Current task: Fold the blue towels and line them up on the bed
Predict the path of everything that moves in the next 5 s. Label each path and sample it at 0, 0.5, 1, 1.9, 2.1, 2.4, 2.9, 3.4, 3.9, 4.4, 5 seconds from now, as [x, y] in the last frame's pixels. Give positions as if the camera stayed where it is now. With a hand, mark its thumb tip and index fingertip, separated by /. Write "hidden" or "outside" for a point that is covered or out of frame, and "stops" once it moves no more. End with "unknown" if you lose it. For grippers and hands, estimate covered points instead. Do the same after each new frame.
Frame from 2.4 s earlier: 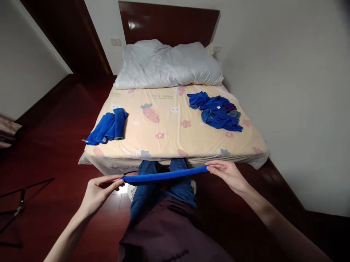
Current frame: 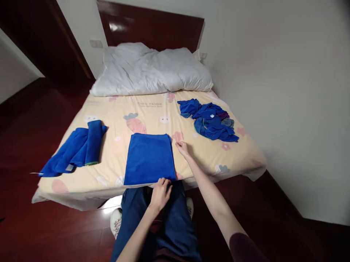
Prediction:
left hand: [170, 185]/[171, 185] [176, 177]/[178, 173] [135, 139]/[137, 137] [138, 134]/[139, 133] [136, 133]/[136, 133] [134, 130]/[135, 127] [142, 141]/[138, 135] [132, 187]/[131, 174] [126, 185]/[130, 177] [130, 182]/[138, 175] [131, 180]/[135, 177]
right hand: [175, 142]/[175, 144] [166, 134]/[167, 133] [169, 135]/[168, 136] [169, 134]/[169, 134] [170, 133]/[170, 133] [167, 129]/[166, 127] [162, 136]/[166, 131] [173, 173]/[173, 163] [177, 176]/[176, 167] [174, 175]/[168, 170] [179, 176]/[172, 173]

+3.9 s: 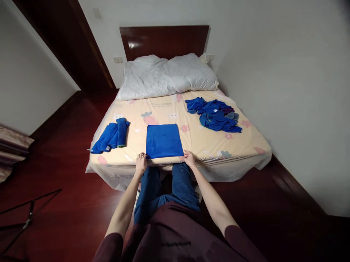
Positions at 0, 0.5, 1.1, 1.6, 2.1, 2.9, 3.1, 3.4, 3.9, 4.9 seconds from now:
left hand: [145, 160]/[148, 156] [148, 158]/[154, 154] [148, 156]/[151, 155] [149, 153]/[150, 152] [148, 153]/[148, 155] [147, 154]/[147, 157] [147, 154]/[147, 156] [147, 154]/[147, 156] [147, 155]/[146, 150] [150, 157]/[154, 152]
right hand: [183, 156]/[182, 150] [181, 155]/[176, 152] [185, 156]/[179, 154] [181, 152]/[180, 151] [181, 151]/[182, 153] [180, 150]/[183, 155] [180, 150]/[183, 155] [181, 151]/[182, 154] [184, 153]/[185, 149] [180, 156]/[175, 151]

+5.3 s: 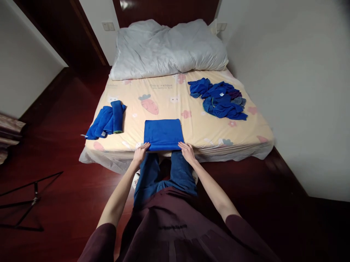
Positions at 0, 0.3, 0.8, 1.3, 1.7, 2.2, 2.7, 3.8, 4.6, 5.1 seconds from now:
left hand: [143, 152]/[151, 144] [143, 150]/[149, 143] [146, 144]/[146, 147] [146, 143]/[146, 146] [145, 143]/[145, 143] [145, 144]/[145, 144] [145, 144]/[144, 142] [146, 151]/[152, 144] [144, 149]/[147, 145] [145, 147]/[145, 145]
right hand: [183, 150]/[176, 146] [184, 147]/[178, 142] [182, 142]/[182, 144] [181, 140]/[184, 145] [182, 140]/[186, 145] [181, 140]/[186, 145] [183, 141]/[183, 136] [182, 148]/[175, 143] [181, 145]/[180, 142] [180, 139]/[183, 142]

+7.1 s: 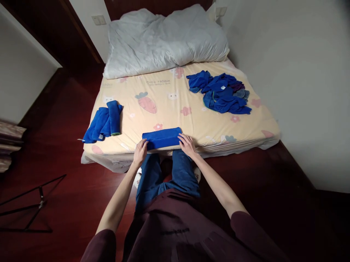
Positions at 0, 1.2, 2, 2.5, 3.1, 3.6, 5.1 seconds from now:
left hand: [146, 147]/[149, 141] [145, 151]/[148, 144] [143, 143]/[142, 141] [143, 143]/[142, 141] [143, 142]/[143, 140] [153, 146]/[152, 137] [152, 142]/[152, 144]
right hand: [181, 142]/[177, 136] [183, 142]/[180, 138] [181, 136]/[181, 136] [180, 135]/[181, 136] [180, 135]/[181, 136] [170, 140]/[169, 132] [171, 140]/[168, 133]

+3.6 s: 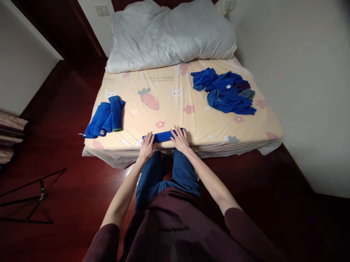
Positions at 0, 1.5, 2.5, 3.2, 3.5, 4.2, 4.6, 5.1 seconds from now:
blue towel: [164, 136] [162, 138] [147, 127] [121, 114] [120, 114] [126, 121] [123, 115] [127, 114]
left hand: [155, 143]/[154, 134] [153, 139]/[154, 142] [140, 118]/[136, 117] [113, 106]/[114, 104] [116, 108]/[113, 108] [121, 116]/[117, 116] [117, 108]/[106, 102] [131, 119]/[133, 115]
right hand: [172, 138]/[171, 130] [173, 139]/[170, 131] [153, 143]/[153, 135] [120, 128]/[123, 125] [117, 128]/[122, 125] [122, 131]/[126, 128] [121, 129]/[128, 118] [123, 136]/[122, 128]

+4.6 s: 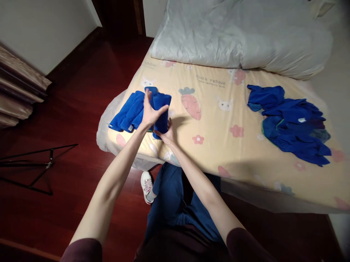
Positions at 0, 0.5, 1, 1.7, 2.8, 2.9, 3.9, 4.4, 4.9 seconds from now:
blue towel: hidden hidden [308, 138] [308, 138] [271, 161] [260, 169] [265, 201] [270, 229] [269, 237]
left hand: [166, 107]/[153, 95] [169, 121]/[171, 116] [172, 122]/[176, 115] [224, 156]/[226, 154] [225, 160]/[227, 157] [220, 177]/[223, 173] [221, 219]/[226, 215] [233, 255]/[237, 251] [234, 261]/[240, 261]
right hand: [156, 131]/[166, 120] [154, 139]/[155, 129] [179, 180]/[175, 172] [268, 171]/[262, 168] [228, 183]/[225, 175] [218, 193]/[215, 185] [231, 227]/[224, 219] [240, 261]/outside outside

